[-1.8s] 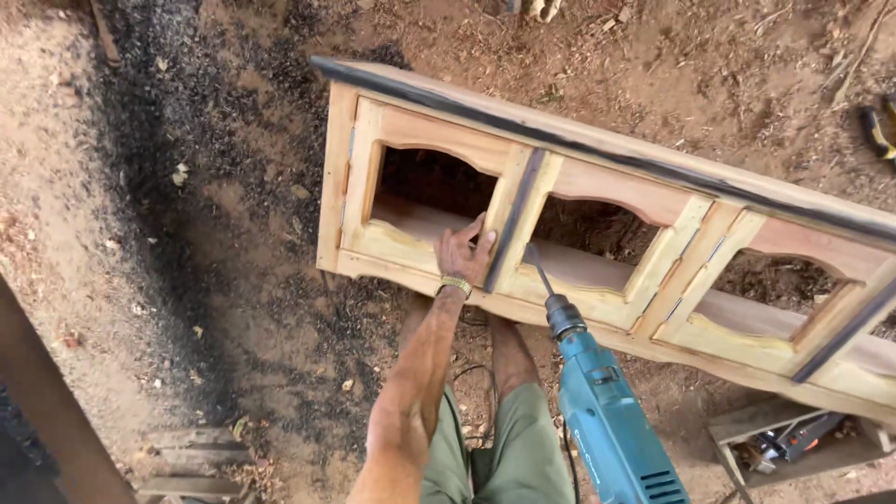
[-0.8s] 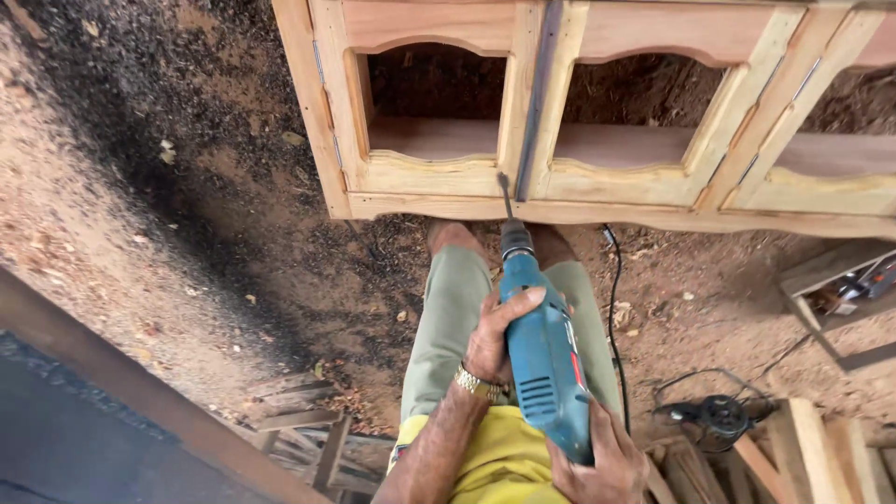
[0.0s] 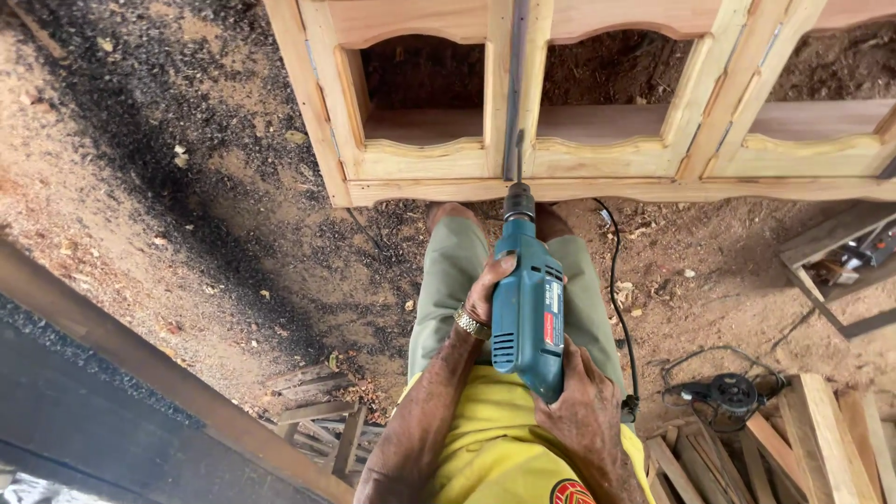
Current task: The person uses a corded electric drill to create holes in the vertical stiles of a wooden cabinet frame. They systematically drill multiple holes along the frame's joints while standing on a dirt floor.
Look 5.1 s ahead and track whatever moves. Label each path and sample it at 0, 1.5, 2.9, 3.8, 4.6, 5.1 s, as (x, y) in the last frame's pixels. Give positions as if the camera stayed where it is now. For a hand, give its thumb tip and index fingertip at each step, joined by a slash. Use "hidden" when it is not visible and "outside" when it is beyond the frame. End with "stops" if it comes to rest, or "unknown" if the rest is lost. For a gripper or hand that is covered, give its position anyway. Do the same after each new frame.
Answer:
teal corded electric drill: (529, 308) (540, 271) (531, 267) stops
left hand: (506, 261)/(541, 246) (504, 222)/(553, 205) (493, 220)/(543, 200) (496, 222)/(548, 204) (488, 217)/(539, 198) (490, 218)/(541, 199)
right hand: (530, 377)/(557, 331) (570, 359)/(586, 282) (563, 353)/(579, 276) stops

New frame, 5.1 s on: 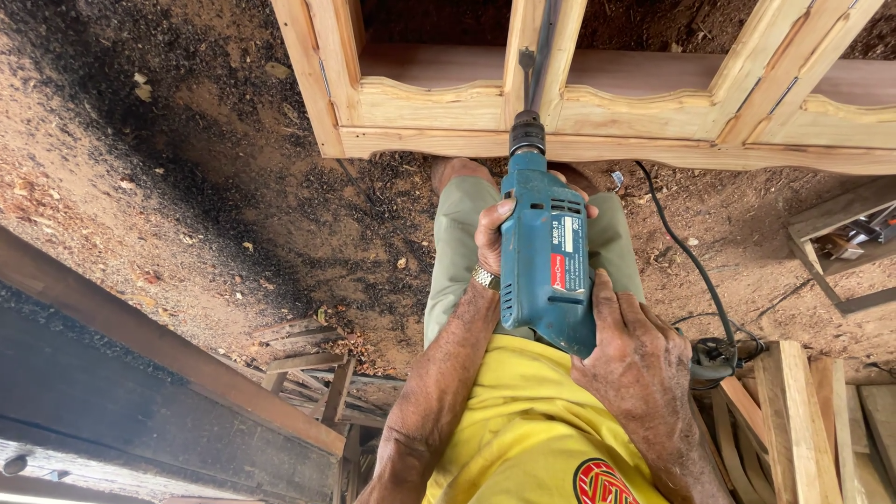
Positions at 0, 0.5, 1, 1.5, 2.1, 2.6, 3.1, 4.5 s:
teal corded electric drill: (546, 255) (562, 245) (548, 214) (513, 191) (490, 222) (477, 226) (474, 224) (487, 224)
left hand: (504, 200)/(562, 180) (514, 184)/(580, 176) (481, 164)/(559, 149) (464, 238)/(433, 215) (444, 297)/(388, 255) (440, 289)/(385, 244) (443, 284)/(390, 243) (442, 279)/(389, 235)
right hand: (579, 349)/(602, 271) (609, 321)/(626, 268) (624, 317)/(617, 229) (571, 274)/(574, 223) (541, 337)/(559, 243) (526, 333)/(544, 248) (532, 334)/(536, 249) (535, 333)/(550, 246)

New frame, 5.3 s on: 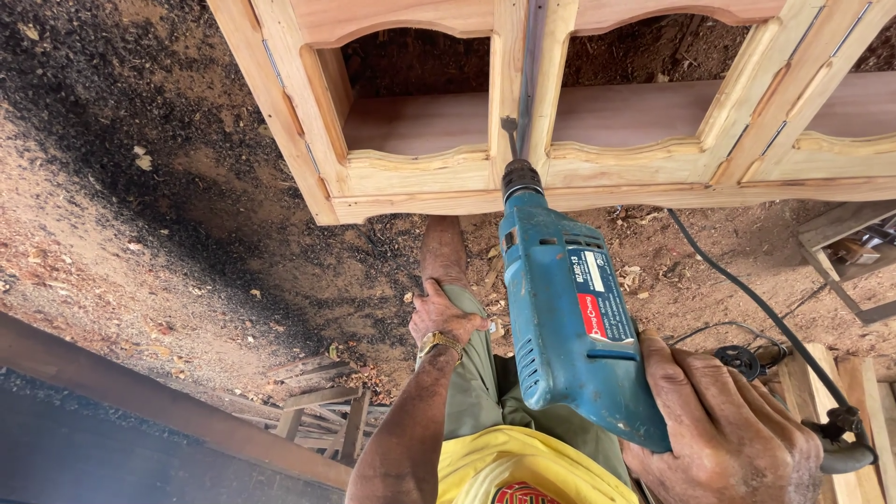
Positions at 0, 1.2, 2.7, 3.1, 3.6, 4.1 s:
teal corded electric drill: (571, 308) (572, 317) (593, 312) (597, 318) (603, 315) (604, 313)
left hand: (487, 329)/(426, 283) (487, 329)/(424, 283) (488, 326)/(428, 289) (487, 327)/(426, 287) (489, 319)/(425, 278) (575, 259)/(622, 250)
right hand: (632, 412)/(651, 332) (641, 428)/(652, 341) (671, 438)/(684, 334) (678, 441)/(687, 343) (652, 423)/(688, 332) (651, 391)/(671, 364)

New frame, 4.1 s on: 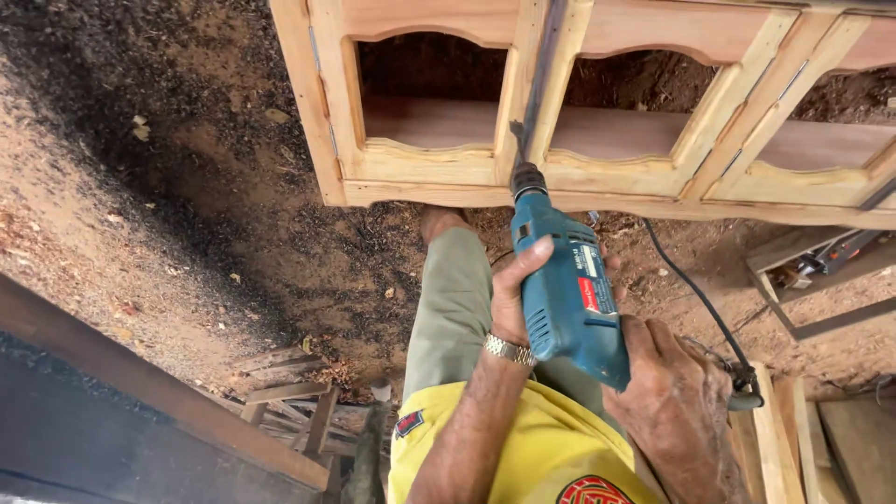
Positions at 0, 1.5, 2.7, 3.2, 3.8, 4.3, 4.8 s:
teal corded electric drill: (568, 288) (543, 265) (547, 258) (550, 257) (544, 258) (543, 258) (550, 260)
left hand: (544, 238)/(587, 234) (513, 210)/(557, 208) (524, 207)/(570, 202) stops
right hand: (607, 360)/(624, 335) (589, 340)/(612, 314) (597, 359)/(618, 304) (606, 346)/(625, 312) (603, 354)/(618, 310) (592, 366)/(610, 302) (602, 351)/(624, 313)

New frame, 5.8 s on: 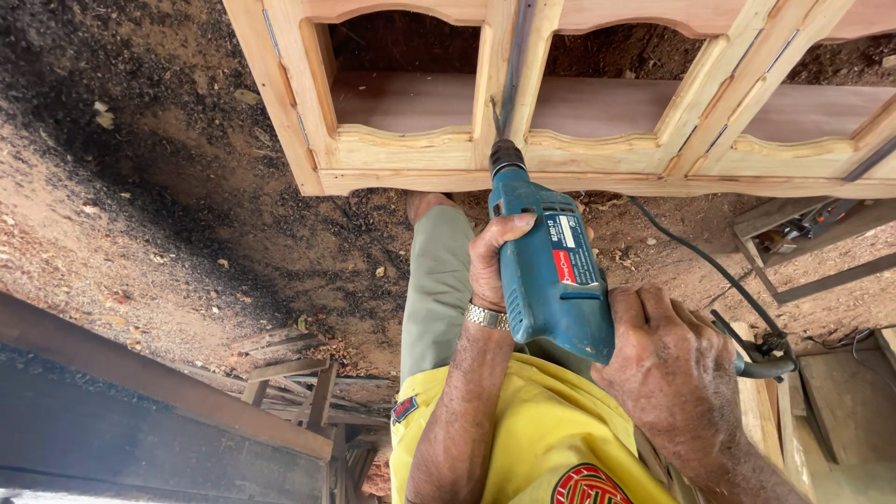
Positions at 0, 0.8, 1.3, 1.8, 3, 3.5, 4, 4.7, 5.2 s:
left hand: (523, 219)/(573, 207) (528, 212)/(572, 205) (524, 212)/(563, 203) (524, 210)/(566, 202) (521, 206)/(560, 198) (520, 207)/(563, 197) (520, 208)/(558, 195) (528, 216)/(560, 206) (524, 208)/(558, 194)
right hand: (601, 366)/(621, 317) (599, 351)/(619, 308) (601, 348)/(618, 306) (595, 352)/(617, 307) (594, 343)/(615, 299) (592, 344)/(614, 301) (595, 341)/(615, 298) (602, 351)/(624, 314) (595, 338)/(616, 301)

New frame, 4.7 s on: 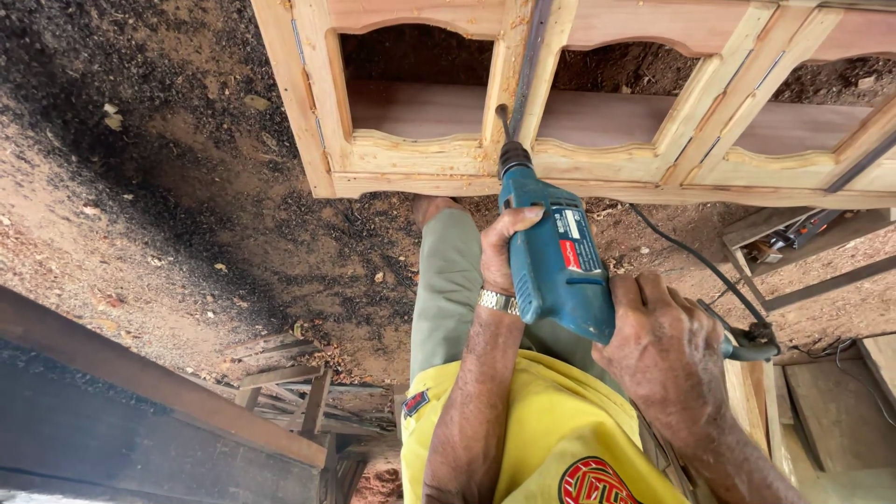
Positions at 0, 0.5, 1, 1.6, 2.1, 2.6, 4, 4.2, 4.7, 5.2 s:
right hand: (602, 342)/(624, 304) (595, 330)/(615, 293) (590, 331)/(613, 295) (596, 329)/(613, 292) (595, 325)/(616, 283) (591, 333)/(610, 277) (602, 323)/(616, 298) (597, 315)/(613, 294) (592, 325)/(609, 294) (604, 328)/(622, 288)

